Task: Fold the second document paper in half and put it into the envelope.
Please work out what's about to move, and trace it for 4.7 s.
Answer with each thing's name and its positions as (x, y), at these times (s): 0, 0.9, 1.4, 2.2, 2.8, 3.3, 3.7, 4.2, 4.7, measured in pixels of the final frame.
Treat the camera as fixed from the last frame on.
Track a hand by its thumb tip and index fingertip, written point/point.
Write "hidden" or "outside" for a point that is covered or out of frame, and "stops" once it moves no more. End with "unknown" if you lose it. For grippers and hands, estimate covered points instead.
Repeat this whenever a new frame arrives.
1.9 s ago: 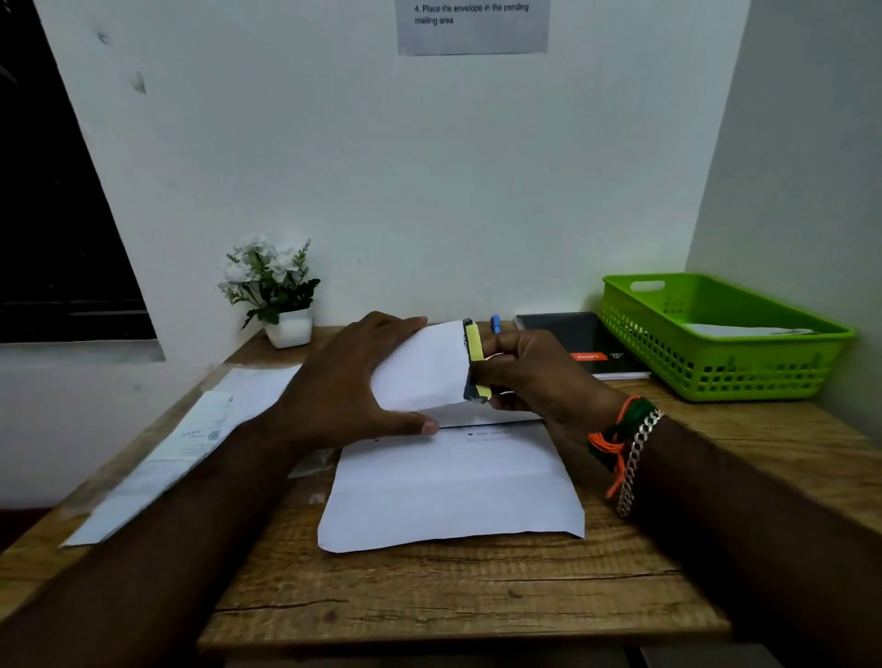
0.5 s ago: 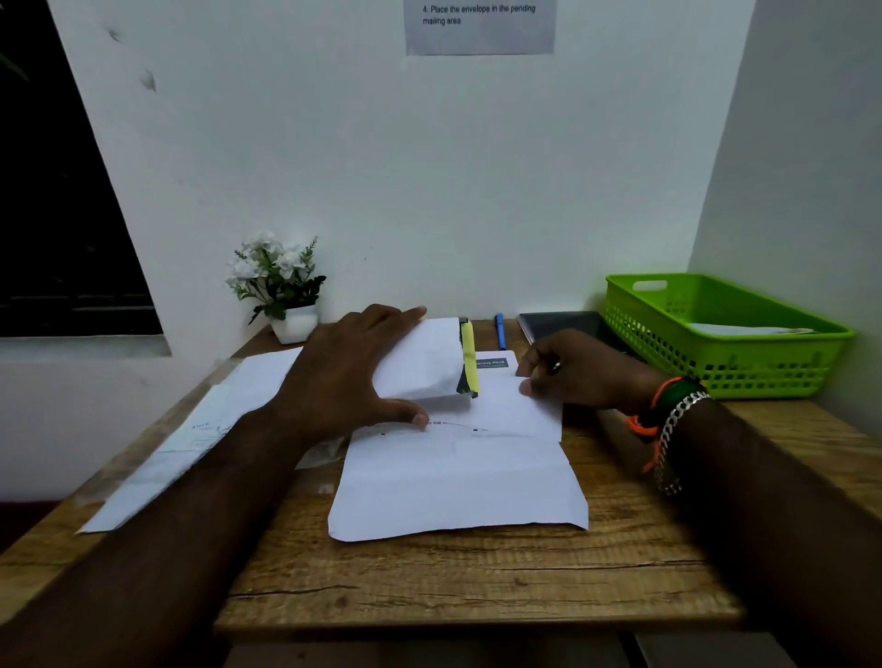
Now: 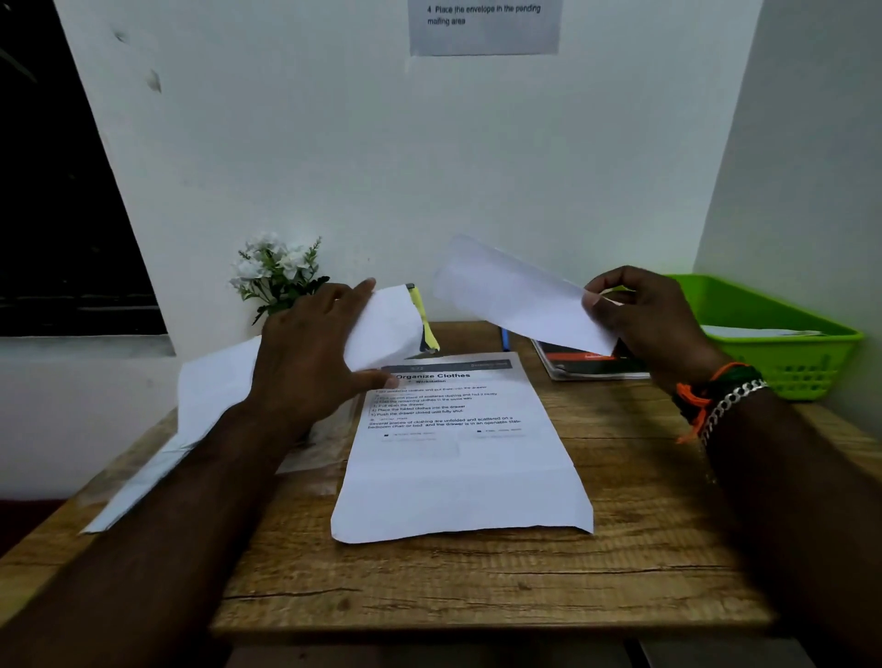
white envelope: (365, 337) (375, 338) (381, 346) (413, 368) (424, 366) (417, 361) (424, 368) (426, 368) (503, 258)
folded white paper: (524, 296) (516, 329) (522, 335) (499, 351) hidden hidden hidden hidden hidden
left hand: (399, 379)/(366, 278) (408, 377)/(375, 280) (412, 386)/(386, 285) (452, 409)/(432, 311) (449, 412)/(437, 294) (446, 403)/(434, 328) (454, 403)/(438, 335) (460, 402)/(437, 345) (513, 315)/(489, 281)
right hand: (588, 297)/(589, 296) (566, 320)/(566, 318) (565, 321)/(566, 317) (522, 325)/(520, 335) (502, 354)/(470, 346) (494, 329)/(484, 334) (480, 343)/(480, 338) (475, 370)/(489, 351) (537, 285)/(556, 291)

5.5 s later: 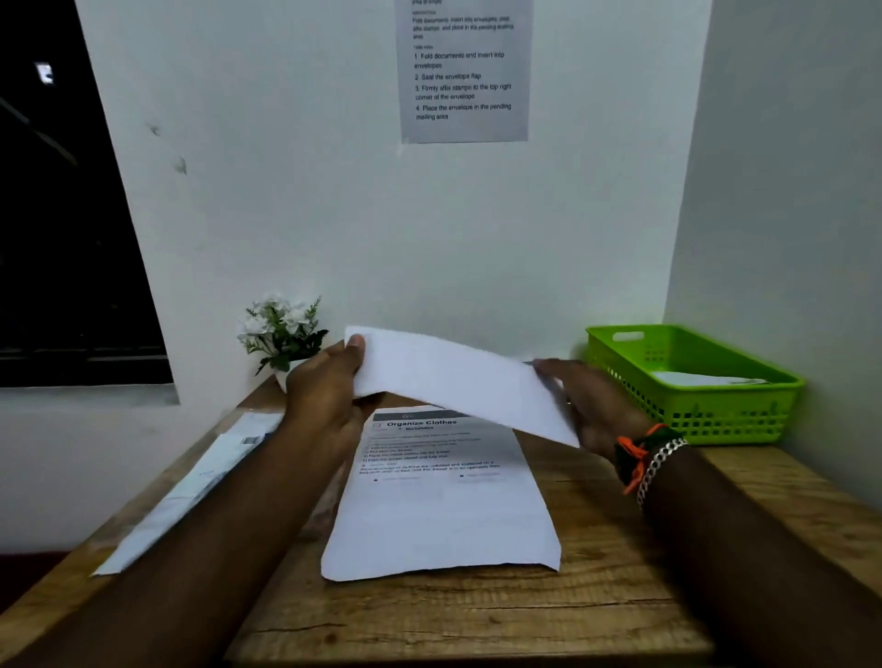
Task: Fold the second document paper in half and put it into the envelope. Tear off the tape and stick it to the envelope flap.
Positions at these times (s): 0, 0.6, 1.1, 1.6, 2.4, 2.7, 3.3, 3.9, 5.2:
white envelope: (462, 380) (420, 449) (414, 451) (437, 446) stops
small tape roll: hidden (356, 388) (356, 388) (359, 388) (456, 388) (455, 387) (448, 390) (460, 399) hidden
small piece of printed tape: hidden hidden hidden hidden hidden (456, 377) (453, 382) (463, 379) (498, 391)
left hand: (362, 343)/(365, 345) (329, 423)/(321, 412) (328, 414)/(337, 400) (347, 402)/(362, 380) (454, 364)/(470, 384) (460, 393)/(471, 381) (456, 394)/(470, 376) (463, 411)/(471, 394) (364, 381)/(368, 374)
right hand: (533, 363)/(526, 366) (498, 428)/(512, 406) (494, 427)/(493, 431) (491, 411)/(491, 415) (454, 402)/(461, 375) (453, 399)/(460, 374) (462, 387)/(460, 381) (475, 372)/(475, 381) (497, 391)/(504, 387)

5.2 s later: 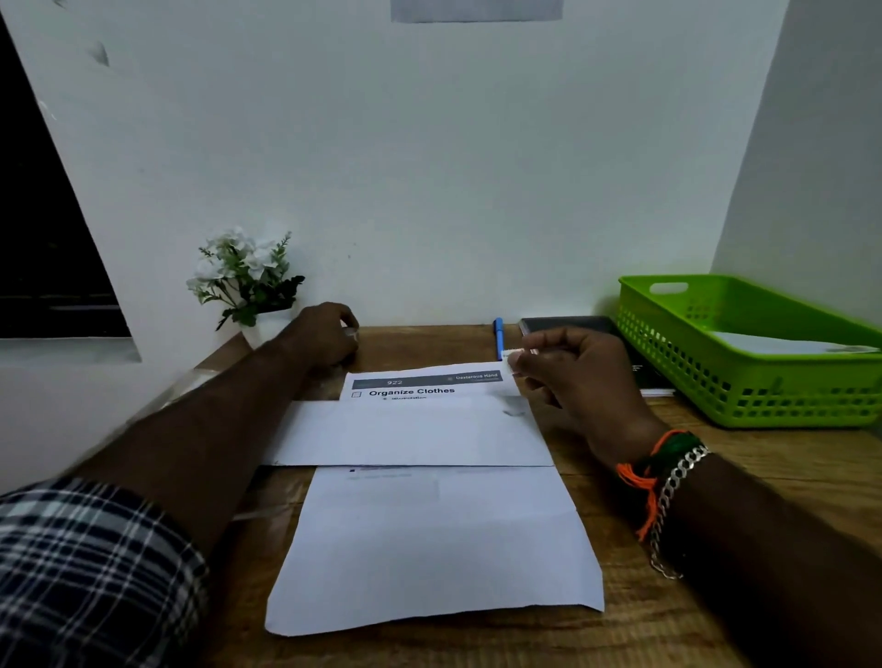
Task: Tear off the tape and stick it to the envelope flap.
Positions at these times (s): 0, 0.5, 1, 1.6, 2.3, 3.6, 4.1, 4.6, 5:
white envelope: (411, 432) (411, 432) (325, 447) stops
small piece of printed tape: (513, 355) (514, 364) (517, 395) (512, 409) stops
left hand: (349, 338)/(354, 330) (440, 321)/(441, 317) (518, 446)/(498, 395) (522, 444)/(495, 395) (522, 444)/(505, 394) stops
right hand: (512, 357)/(521, 350) (517, 361)/(517, 360) (525, 386)/(524, 391) (510, 400)/(518, 402) (511, 408)/(520, 404) (548, 396)/(514, 402) (548, 398)/(517, 406) (543, 405)/(501, 410) (548, 394)/(520, 412)

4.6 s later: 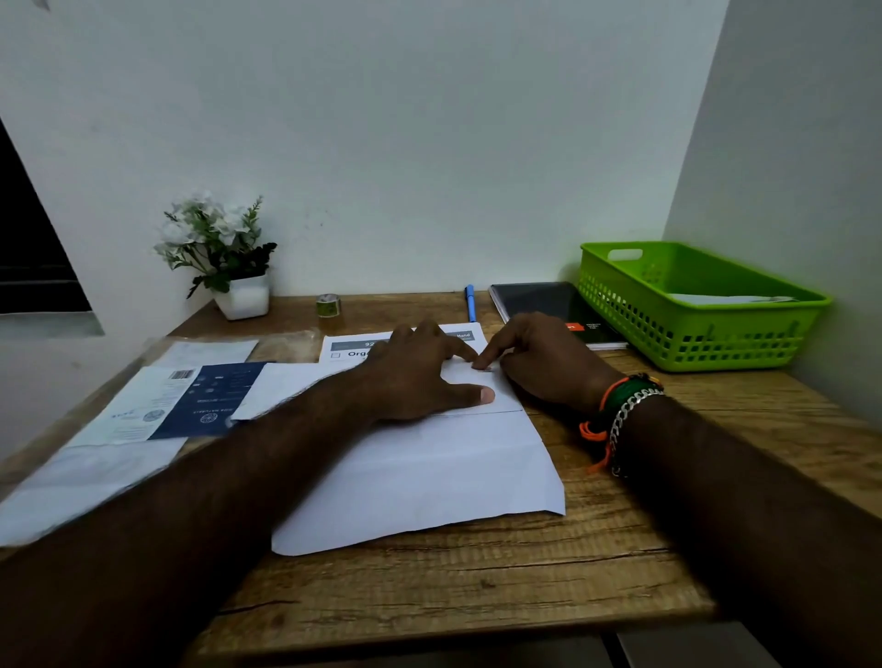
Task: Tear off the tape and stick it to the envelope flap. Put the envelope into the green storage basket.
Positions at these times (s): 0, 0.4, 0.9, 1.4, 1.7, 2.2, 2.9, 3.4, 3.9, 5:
white envelope: (324, 375) (323, 375) (324, 375) (323, 375) (324, 375) (325, 375) (320, 375) (302, 376) (394, 391) (717, 239)
small piece of printed tape: (487, 366) (487, 365) (488, 367) (488, 367) (487, 367) (487, 366) (487, 368) (486, 365) (491, 360) outside
left hand: (492, 392)/(479, 355) (491, 392)/(477, 356) (493, 394)/(481, 357) (491, 393)/(475, 354) (490, 393)/(476, 355) (489, 393)/(476, 355) (491, 393)/(477, 355) (487, 389)/(462, 351) (327, 363)/(287, 347) (526, 180)/(538, 191)
right hand: (512, 358)/(474, 363) (516, 347)/(492, 364) (496, 351)/(473, 362) (504, 349)/(488, 353) (497, 358)/(492, 366) (513, 353)/(501, 367) (493, 356)/(471, 361) (527, 334)/(516, 352) (481, 371)/(519, 378) outside

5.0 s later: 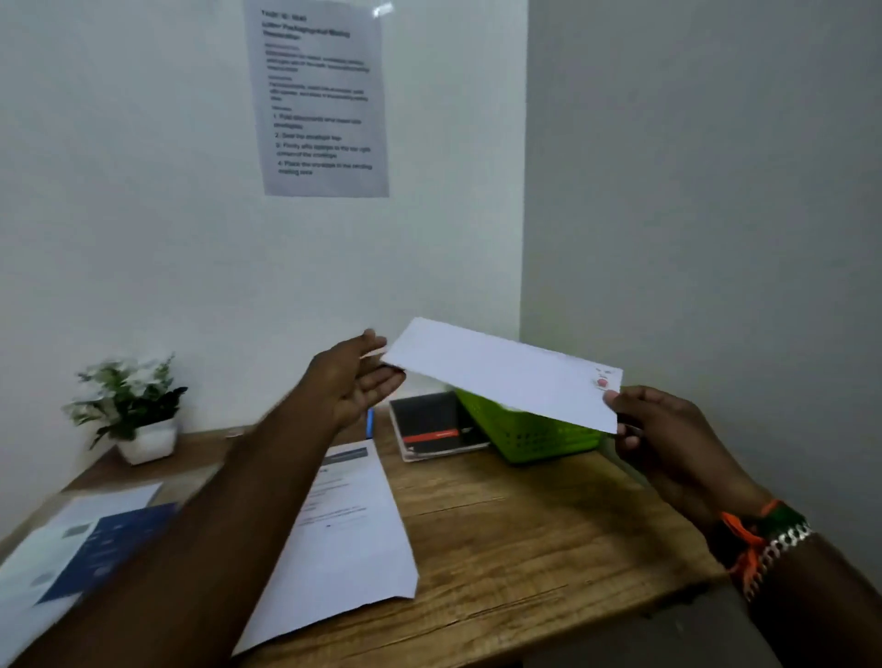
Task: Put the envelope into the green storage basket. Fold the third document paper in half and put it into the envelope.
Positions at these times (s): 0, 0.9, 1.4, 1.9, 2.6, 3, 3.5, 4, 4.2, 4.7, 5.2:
white envelope: (503, 373) (529, 399) (538, 404) stops
printed Organize Clothes sheet: (338, 530) (338, 530) (338, 530) (302, 532) (314, 515) (313, 535) (321, 536) stops
left hand: (378, 340)/(390, 346) (511, 422)/(498, 402) (352, 452)/(344, 424) (298, 491)/(273, 447) (281, 470)/(282, 437) (310, 491)/(300, 488) (335, 495)/(325, 471) (300, 484)/(276, 504) (290, 478)/(268, 475) (318, 487)/(284, 495) (318, 487)/(289, 485)
right hand: (606, 398)/(603, 406) (555, 393)/(569, 411) (397, 411)/(410, 426) (352, 460)/(363, 440) (388, 434)/(387, 438) (363, 448)/(366, 454) (344, 477)/(339, 473) (342, 471)/(341, 474) (344, 472)/(342, 475) (378, 459)/(391, 447) (355, 474)/(370, 470)

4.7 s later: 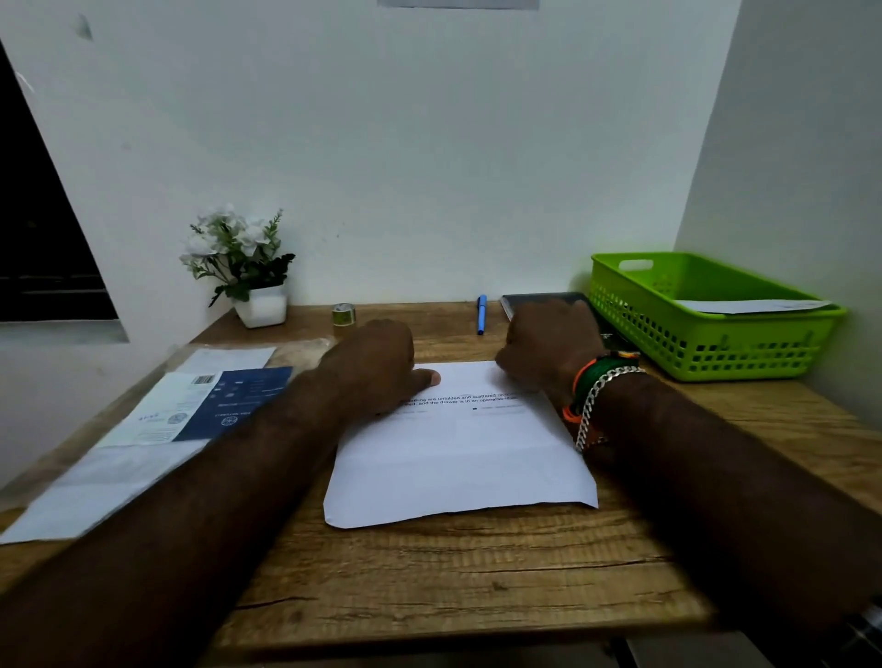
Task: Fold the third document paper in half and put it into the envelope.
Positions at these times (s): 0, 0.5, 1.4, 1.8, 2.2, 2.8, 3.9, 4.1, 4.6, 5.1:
printed Organize Clothes sheet: (452, 427) (453, 426) (452, 417) (441, 421) (453, 414) (451, 397) (447, 395) (460, 402) (441, 393) (447, 393)
left hand: (438, 373)/(402, 375) (437, 373)/(407, 365) (454, 351)/(445, 343) (423, 341)/(407, 345) (386, 334)/(380, 340) (375, 306)/(378, 306) (424, 388)/(422, 361) (467, 384)/(461, 359) (410, 364)/(383, 370) (438, 378)/(386, 369)
right hand: (507, 352)/(521, 341) (478, 365)/(494, 363) (483, 349)/(490, 351) (483, 339)/(488, 342) (499, 339)/(501, 340) (513, 329)/(522, 325) (473, 379)/(465, 356) (469, 379)/(460, 355) (458, 371)/(464, 359) (506, 349)/(517, 347)

